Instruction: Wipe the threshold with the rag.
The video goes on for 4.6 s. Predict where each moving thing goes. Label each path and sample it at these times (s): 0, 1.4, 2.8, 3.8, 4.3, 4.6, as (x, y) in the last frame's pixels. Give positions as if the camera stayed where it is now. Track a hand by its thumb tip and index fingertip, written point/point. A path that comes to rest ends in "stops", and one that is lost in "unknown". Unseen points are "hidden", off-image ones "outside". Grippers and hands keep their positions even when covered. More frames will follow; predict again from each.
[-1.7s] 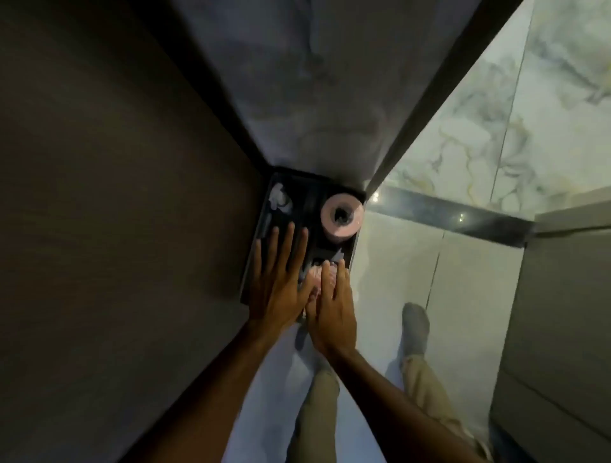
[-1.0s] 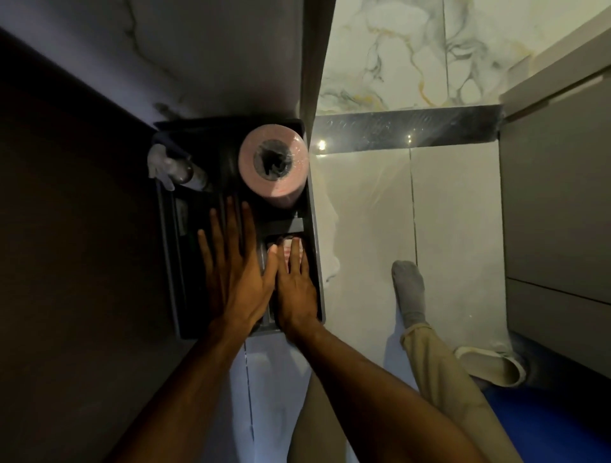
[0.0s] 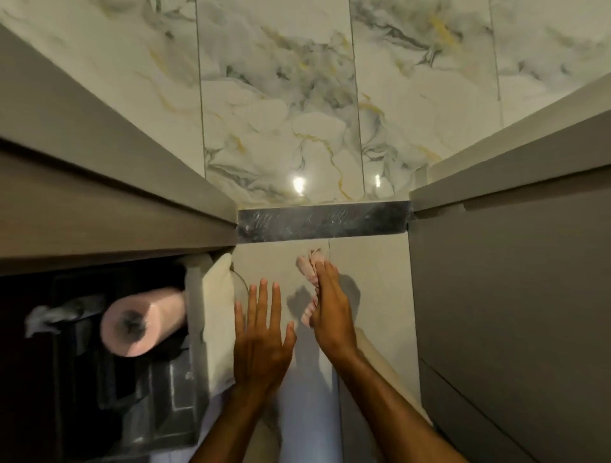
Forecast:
pink and white checkered rag: (311, 282) (267, 221) (267, 215) (249, 219) (279, 229) (286, 214)
left hand: (287, 316)/(271, 285) (281, 268)/(267, 255) (275, 266)/(257, 258) (274, 276)/(256, 265) (282, 275)/(268, 260) (288, 274)/(275, 258)
right hand: (311, 271)/(302, 259) (271, 232)/(266, 215) (258, 228)/(258, 209) (251, 237)/(247, 219) (281, 245)/(276, 228) (284, 230)/(284, 212)

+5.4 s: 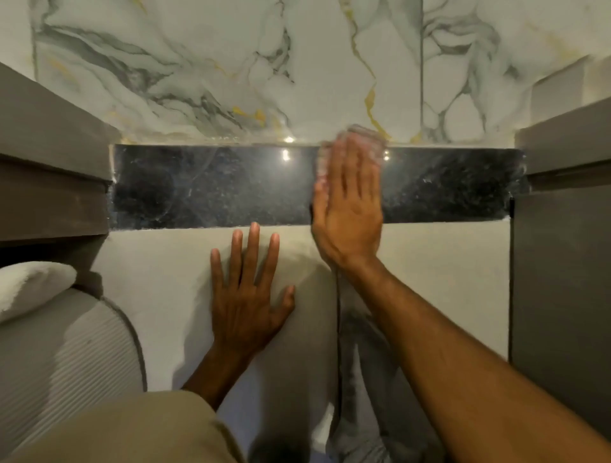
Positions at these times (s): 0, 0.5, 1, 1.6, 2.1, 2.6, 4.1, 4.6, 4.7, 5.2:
pink and white checkered rag: (349, 160) (394, 194) (436, 215) (500, 169) (492, 233) (503, 178) (358, 182) (273, 189) (259, 150) (150, 176)
left hand: (287, 284)/(267, 239) (326, 273)/(316, 226) (341, 269)/(332, 221) (342, 267)/(332, 220) (341, 269)/(332, 220) (340, 271)/(331, 221) (268, 291)/(244, 250) (233, 306)/(200, 271) (234, 304)/(200, 271) (215, 315)/(175, 286)
right hand: (325, 192)/(343, 151) (379, 223)/(394, 185) (415, 230)/(439, 196) (474, 163)/(520, 151) (462, 229)/(508, 225) (470, 181)/(520, 173) (337, 218)/(351, 175) (270, 215)/(268, 168) (238, 182)/(253, 132) (149, 226)/(131, 179)

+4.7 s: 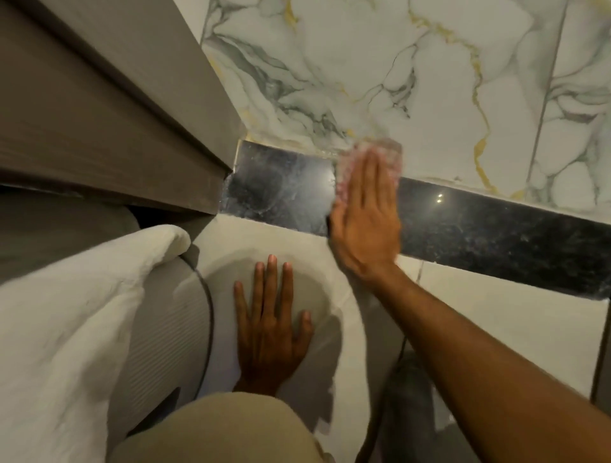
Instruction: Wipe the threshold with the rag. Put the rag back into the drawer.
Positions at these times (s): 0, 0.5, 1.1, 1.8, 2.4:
pink and white checkered rag: (368, 172) (267, 173) (263, 231) hidden hidden
left hand: (300, 308)/(280, 268) (282, 313)/(254, 276) (283, 317)/(250, 281) unknown
right hand: (340, 196)/(368, 154) (253, 217)/(250, 172) (288, 266)/(262, 238) unknown

